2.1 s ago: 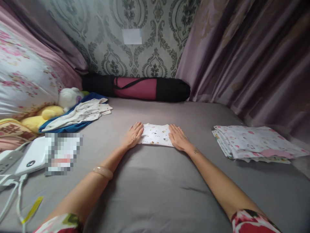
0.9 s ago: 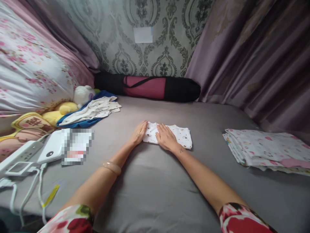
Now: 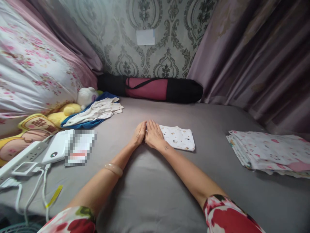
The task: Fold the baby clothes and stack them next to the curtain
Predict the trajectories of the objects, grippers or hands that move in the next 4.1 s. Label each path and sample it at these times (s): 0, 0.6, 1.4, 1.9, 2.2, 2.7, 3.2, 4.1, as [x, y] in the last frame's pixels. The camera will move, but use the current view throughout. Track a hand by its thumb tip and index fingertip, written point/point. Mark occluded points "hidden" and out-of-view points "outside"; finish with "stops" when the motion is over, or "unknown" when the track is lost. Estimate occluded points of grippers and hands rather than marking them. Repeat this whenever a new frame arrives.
folded white patterned baby garment: [170, 137] [170, 137] [170, 137] [170, 137] [172, 137] [174, 138] [182, 135] [173, 145]
left hand: [144, 123]/[148, 122] [149, 127]/[152, 123] [158, 139]/[160, 131] [158, 138]/[160, 132] [154, 128]/[157, 125] [157, 128]/[155, 126] [152, 123]/[155, 121] [167, 142]/[169, 135]
right hand: [146, 131]/[149, 123] [153, 130]/[154, 122] [170, 136]/[173, 128] [177, 137]/[182, 130] [185, 133]/[182, 132] [187, 133]/[186, 132] [204, 133]/[196, 131] [169, 144]/[168, 133]

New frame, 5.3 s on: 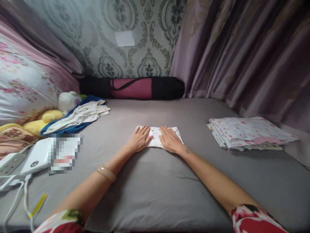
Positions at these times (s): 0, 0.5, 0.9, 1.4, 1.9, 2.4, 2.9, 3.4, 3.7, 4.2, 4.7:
left hand: [152, 137]/[152, 128] [143, 136]/[144, 128] [139, 133]/[141, 127] [131, 129]/[135, 124] [131, 129]/[135, 124] [132, 128]/[135, 124] [143, 139]/[146, 130] [144, 140]/[147, 133] [144, 140]/[146, 133] [141, 134]/[136, 134] [145, 128]/[138, 129]
right hand: [160, 136]/[160, 128] [168, 135]/[168, 128] [160, 135]/[159, 127] [150, 135]/[149, 129] [139, 135]/[141, 127] [132, 133]/[134, 126] [149, 137]/[148, 129] [159, 136]/[161, 128] [160, 135]/[160, 129] [178, 136]/[179, 141] [176, 136]/[178, 139]

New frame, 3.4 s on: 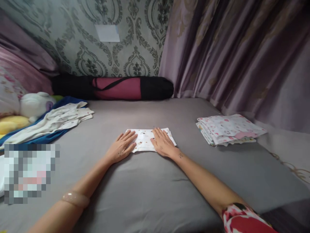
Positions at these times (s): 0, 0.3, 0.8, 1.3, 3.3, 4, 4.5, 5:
folded white patterned baby garment: [149, 140] [149, 140] [149, 141] [152, 140] [250, 125] [247, 123] [210, 123] [210, 123]
left hand: [135, 145]/[138, 136] [135, 145]/[137, 136] [131, 138]/[125, 138] [136, 132]/[128, 133] [222, 126]/[219, 121] [159, 136]/[157, 131] [139, 145]/[141, 137] [91, 133]/[94, 133]
right hand: [151, 138]/[152, 129] [152, 138]/[152, 131] [170, 137]/[171, 141] [168, 137]/[170, 140] [262, 123]/[261, 121] [236, 114]/[235, 114] unknown

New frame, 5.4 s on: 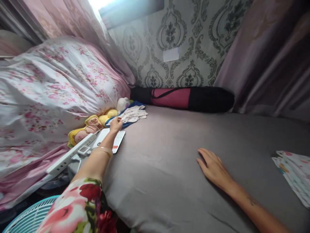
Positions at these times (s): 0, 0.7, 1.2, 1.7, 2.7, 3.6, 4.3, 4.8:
white long-sleeved buttoned baby shirt: [132, 115] [133, 113] [134, 112] [162, 119] [199, 146] [202, 167] [209, 159] [202, 157]
right hand: [199, 160]/[195, 151] [191, 157]/[190, 149] [190, 157]/[191, 149] [193, 156]/[191, 148] [228, 143]/[220, 138] [208, 154]/[204, 151] [220, 143]/[219, 144] [228, 147]/[225, 151]

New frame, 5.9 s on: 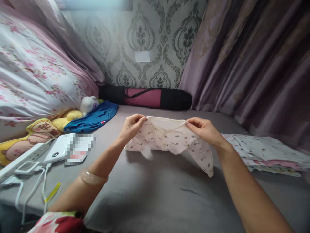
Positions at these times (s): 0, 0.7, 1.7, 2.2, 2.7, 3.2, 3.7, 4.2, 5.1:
white long-sleeved buttoned baby shirt: [166, 137] [167, 118] [168, 132] [171, 120] [161, 183] [156, 169] [155, 145] [155, 139] [156, 138]
left hand: [148, 118]/[147, 121] [142, 90]/[144, 92] [143, 93]/[140, 95] [140, 98]/[141, 97] unknown
right hand: [185, 124]/[184, 125] [195, 96]/[193, 97] [211, 100]/[207, 103] [212, 103]/[208, 104] [196, 138]/[194, 141] [173, 139]/[174, 140] [169, 125]/[171, 125] [167, 119]/[167, 121] [187, 121]/[185, 130]

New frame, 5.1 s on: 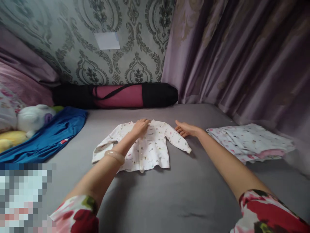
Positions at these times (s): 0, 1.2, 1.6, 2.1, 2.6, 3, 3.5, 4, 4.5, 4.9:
left hand: [148, 125]/[150, 123] [167, 134]/[164, 124] [162, 134]/[162, 125] [167, 134]/[164, 124] [153, 131]/[151, 124] [105, 144]/[100, 140] unknown
right hand: [175, 120]/[174, 131] [195, 133]/[193, 131] [159, 129]/[159, 123] [176, 135]/[177, 130] [182, 134]/[182, 129] [148, 129]/[153, 122] [127, 128]/[127, 124] [120, 132]/[124, 125] [117, 132]/[120, 126] [116, 133]/[120, 126]

